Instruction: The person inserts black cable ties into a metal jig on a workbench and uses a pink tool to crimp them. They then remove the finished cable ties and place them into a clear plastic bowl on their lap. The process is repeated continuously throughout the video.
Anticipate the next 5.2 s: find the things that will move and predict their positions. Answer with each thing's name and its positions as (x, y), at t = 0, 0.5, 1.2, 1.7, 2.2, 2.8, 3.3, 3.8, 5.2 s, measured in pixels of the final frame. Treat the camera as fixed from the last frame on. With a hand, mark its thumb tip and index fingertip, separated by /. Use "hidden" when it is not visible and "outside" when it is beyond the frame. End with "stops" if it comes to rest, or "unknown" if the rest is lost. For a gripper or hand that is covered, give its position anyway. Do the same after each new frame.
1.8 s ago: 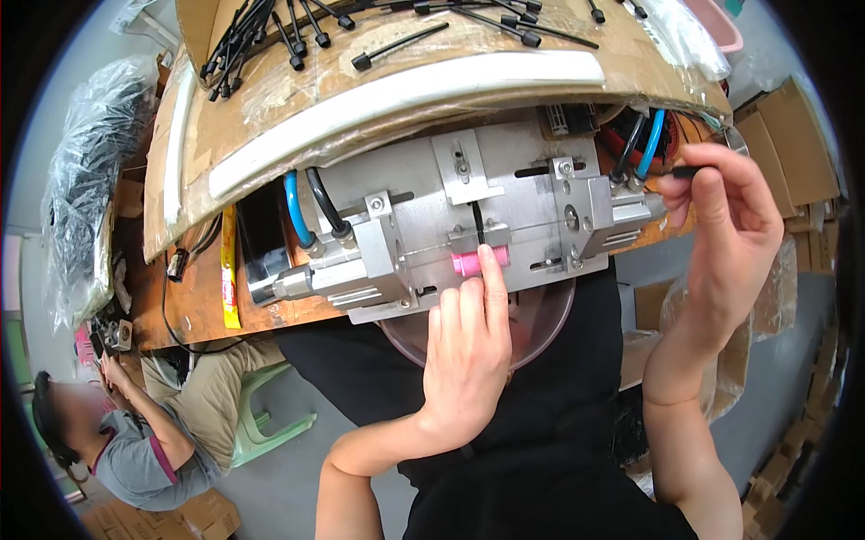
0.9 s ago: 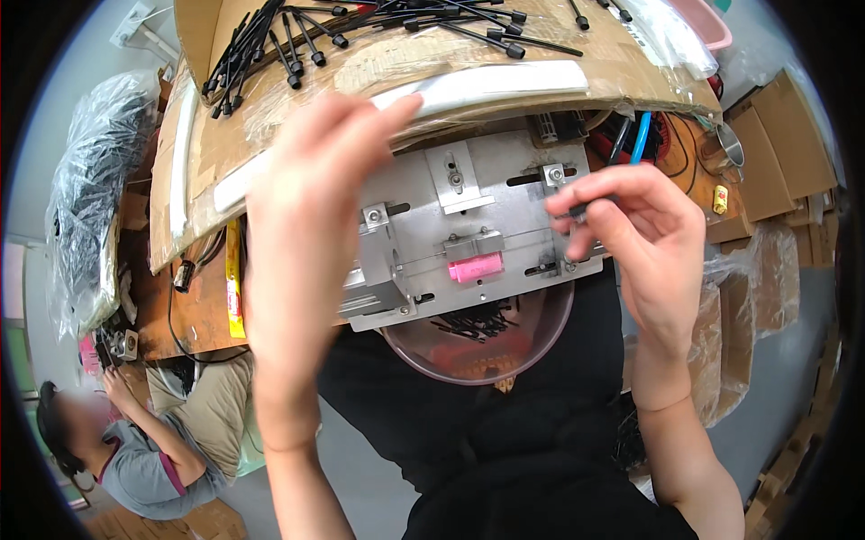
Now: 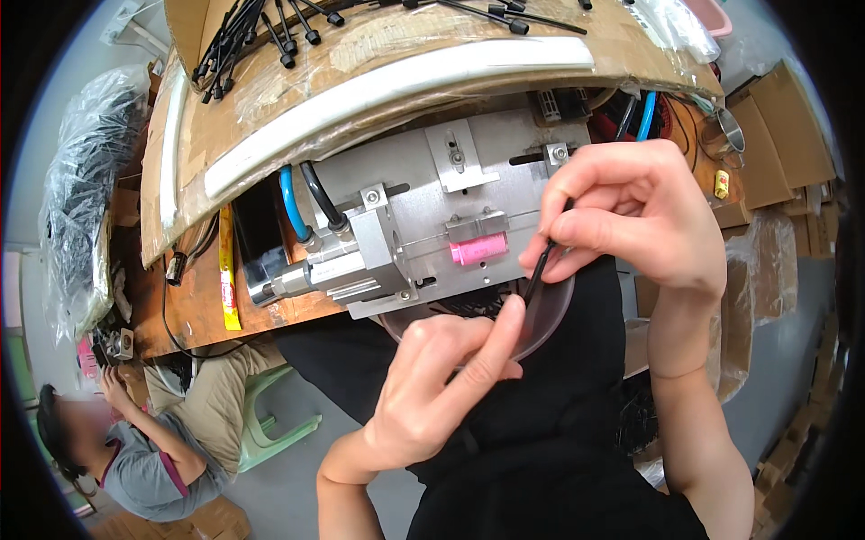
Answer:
small black brush tip: (561, 220) (470, 206) hidden hidden hidden hidden hidden hidden hidden
black plastic wand: (535, 277) (479, 238) (482, 252) hidden hidden hidden hidden hidden hidden
black plastic wand: hidden hidden hidden (407, 21) outside outside outside outside (486, 243)
black plastic wand: hidden hidden hidden hidden hidden hidden hidden (523, 52) (480, 278)
left hand: (502, 366)/(519, 305) (502, 313)/(492, 250) (448, 149)/(460, 79) (273, 58)/(288, 36) (390, 28)/(381, 9) (395, 104)/(402, 75) (403, 18)/(401, 3) (512, 46)/(494, 28) (468, 354)/(461, 285)
right hand: (541, 217)/(538, 220) (557, 212)/(538, 198) (576, 67)/(566, 57) (450, 22)/(448, 2) outside (644, 10)/outside outside (655, 2)/outside (507, 308)/(492, 256)

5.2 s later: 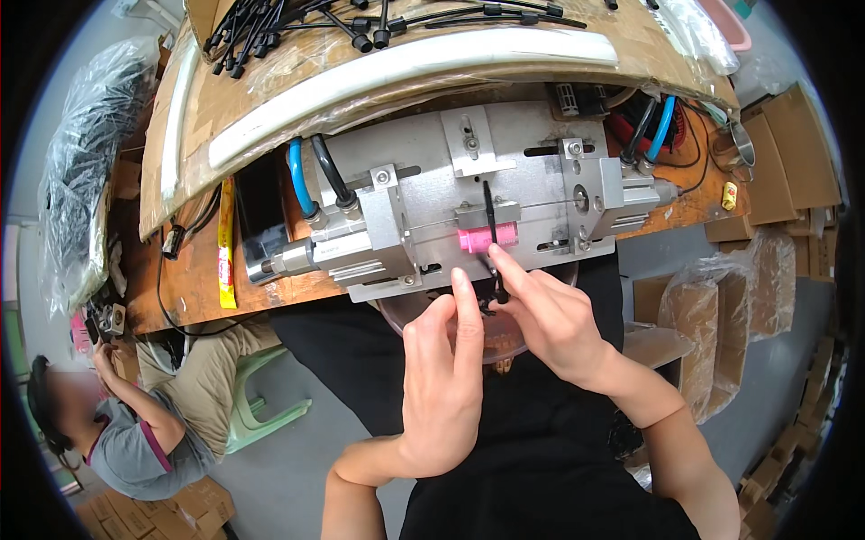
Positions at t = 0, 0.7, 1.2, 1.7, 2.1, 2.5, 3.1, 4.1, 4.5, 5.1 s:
black plastic wand: hidden hidden (339, 67) (476, 233) (496, 209) (490, 248) hidden hidden hidden hidden
black plastic wand: hidden hidden outside (669, 2) (718, 54) (498, 234) hidden hidden hidden hidden
black plastic wand: hidden hidden hidden hidden hidden hidden hidden (490, 213) (486, 211) (506, 288)
black plastic wand: hidden hidden hidden hidden hidden hidden hidden (678, 68) (566, 212) (490, 207)
left hand: (466, 343)/(465, 272) outside (347, 75)/(327, 66) (474, 317)/(487, 273) (493, 292)/(497, 228) (472, 328)/(463, 259) outside (482, 302)/(492, 238) (484, 307)/(489, 240) (491, 385)/(503, 339)
right hand: (508, 299)/(498, 245) outside outside (691, 5)/(662, 4) (729, 131)/(717, 101) (510, 297)/(506, 246) outside (708, 155)/(693, 112) (554, 286)/(566, 234) (499, 290)/(494, 237)

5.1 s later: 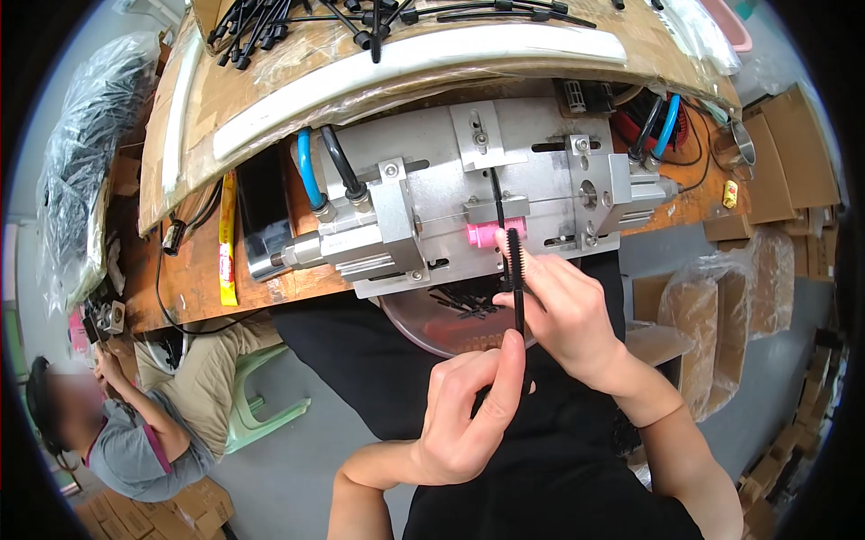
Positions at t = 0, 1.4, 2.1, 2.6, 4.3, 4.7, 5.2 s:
black plastic wand: hidden (421, 16) outside (442, 145) hidden hidden hidden
black plastic wand: hidden (494, 2) outside (712, 31) hidden hidden hidden
black plastic wand: hidden hidden hidden hidden (280, 12) (371, 51) (495, 201)
black plastic wand: hidden hidden hidden hidden outside outside (705, 45)
left hand: (502, 381)/(518, 334) outside outside (425, 257)/(428, 196) (265, 41)/(274, 22) (383, 66)/(375, 45) (495, 292)/(499, 229)
right hand: (507, 286)/(504, 233) (548, 4)/outside outside (721, 78)/(706, 48) (451, 7)/outside outside (734, 121)/(715, 77)

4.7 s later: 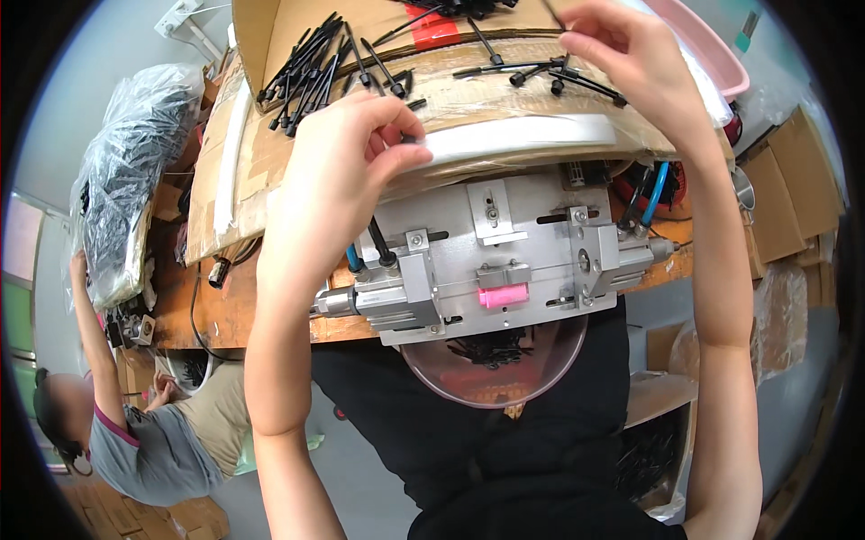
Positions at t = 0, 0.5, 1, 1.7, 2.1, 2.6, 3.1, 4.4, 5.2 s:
black plastic wand: (407, 138) (507, 265) (511, 288) hidden hidden hidden hidden hidden hidden
black plastic wand: (554, 16) (683, 118) (536, 277) (504, 289) (564, 353) (585, 351) (601, 354) (630, 428) outside
black plastic wand: hidden hidden hidden hidden hidden (363, 66) (498, 270) hidden hidden
left hand: (416, 152)/(410, 132) (504, 343)/(508, 290) (495, 355)/(499, 297) (377, 118)/(383, 78) (402, 90)/(399, 79) (351, 65)/(351, 35) (494, 356)/(505, 293) (599, 529)/(635, 425) outside
right hand: (573, 40)/(564, 25) (707, 187)/(693, 146) (542, 342)/(539, 296) (525, 370)/(509, 344) (539, 422)/(538, 418) (542, 442)/(556, 437) (551, 441)/(573, 429) (552, 501)/(577, 515) outside/(636, 535)

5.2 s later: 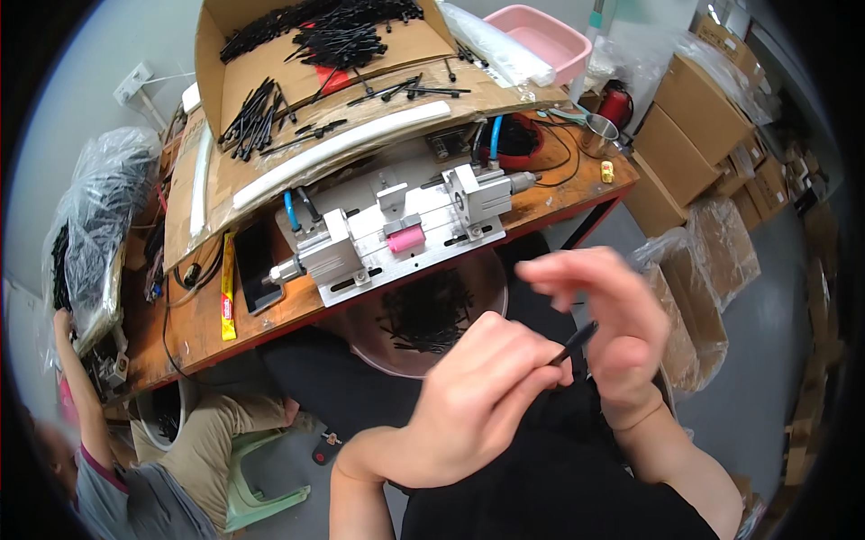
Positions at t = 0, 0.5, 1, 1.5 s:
left hand: (549, 364)/(551, 360) (536, 359)/(544, 370) (534, 291)/(524, 251) (478, 373)/(471, 356)
right hand: (619, 404)/(552, 311) (670, 200)/(627, 219) (563, 175)/(560, 183) (532, 139)/(531, 129)

